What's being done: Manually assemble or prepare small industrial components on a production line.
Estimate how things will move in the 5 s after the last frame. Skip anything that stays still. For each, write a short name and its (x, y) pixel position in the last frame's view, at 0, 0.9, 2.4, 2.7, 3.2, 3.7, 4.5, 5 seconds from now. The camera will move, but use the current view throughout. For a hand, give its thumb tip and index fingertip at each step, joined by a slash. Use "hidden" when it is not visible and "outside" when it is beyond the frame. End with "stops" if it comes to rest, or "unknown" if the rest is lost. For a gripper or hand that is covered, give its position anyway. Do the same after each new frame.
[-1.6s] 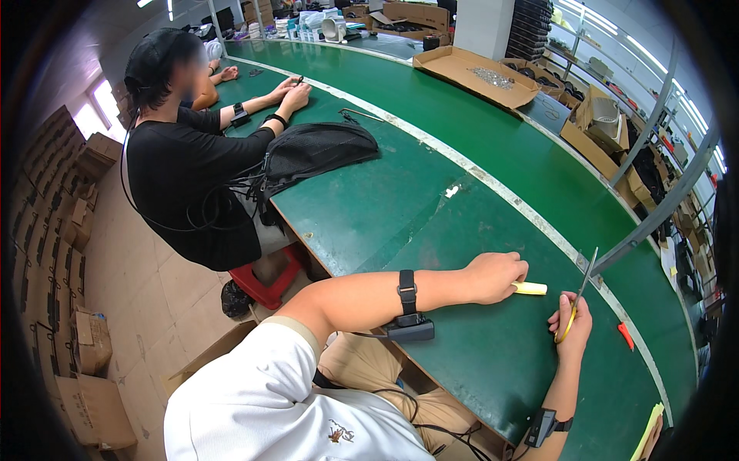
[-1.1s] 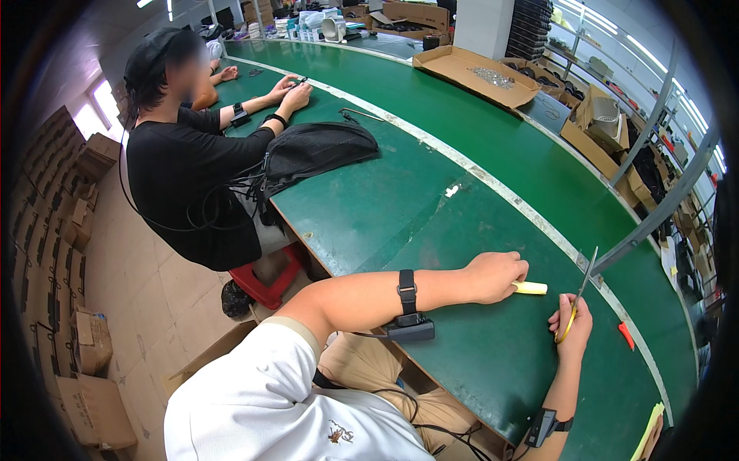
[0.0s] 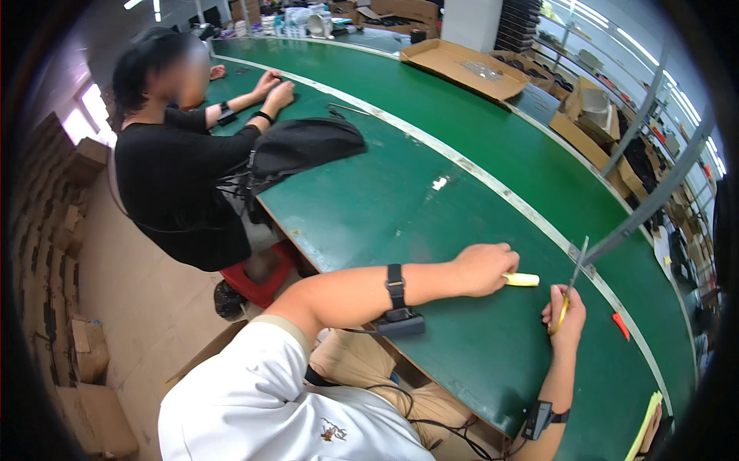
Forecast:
yellow-handled scissors: (569, 289) (559, 284) (536, 278) (525, 284) (526, 278) (524, 273) stops
folded pale yellow strip: (520, 279) (509, 276) (508, 249) stops
left hand: (501, 280)/(506, 271) (491, 273)/(498, 265) (517, 255)/(515, 244) (513, 256)/(514, 247) (508, 251)/(508, 242) (502, 242)/(503, 234) (504, 236)/(504, 235) (504, 236)/(503, 235)
right hand: (554, 285)/(552, 290) (541, 282)/(543, 288) (524, 295)/(539, 281) (525, 302)/(535, 279) (529, 298)/(541, 275) (550, 288)/(561, 279) (537, 292)/(544, 282) (538, 293)/(544, 282)

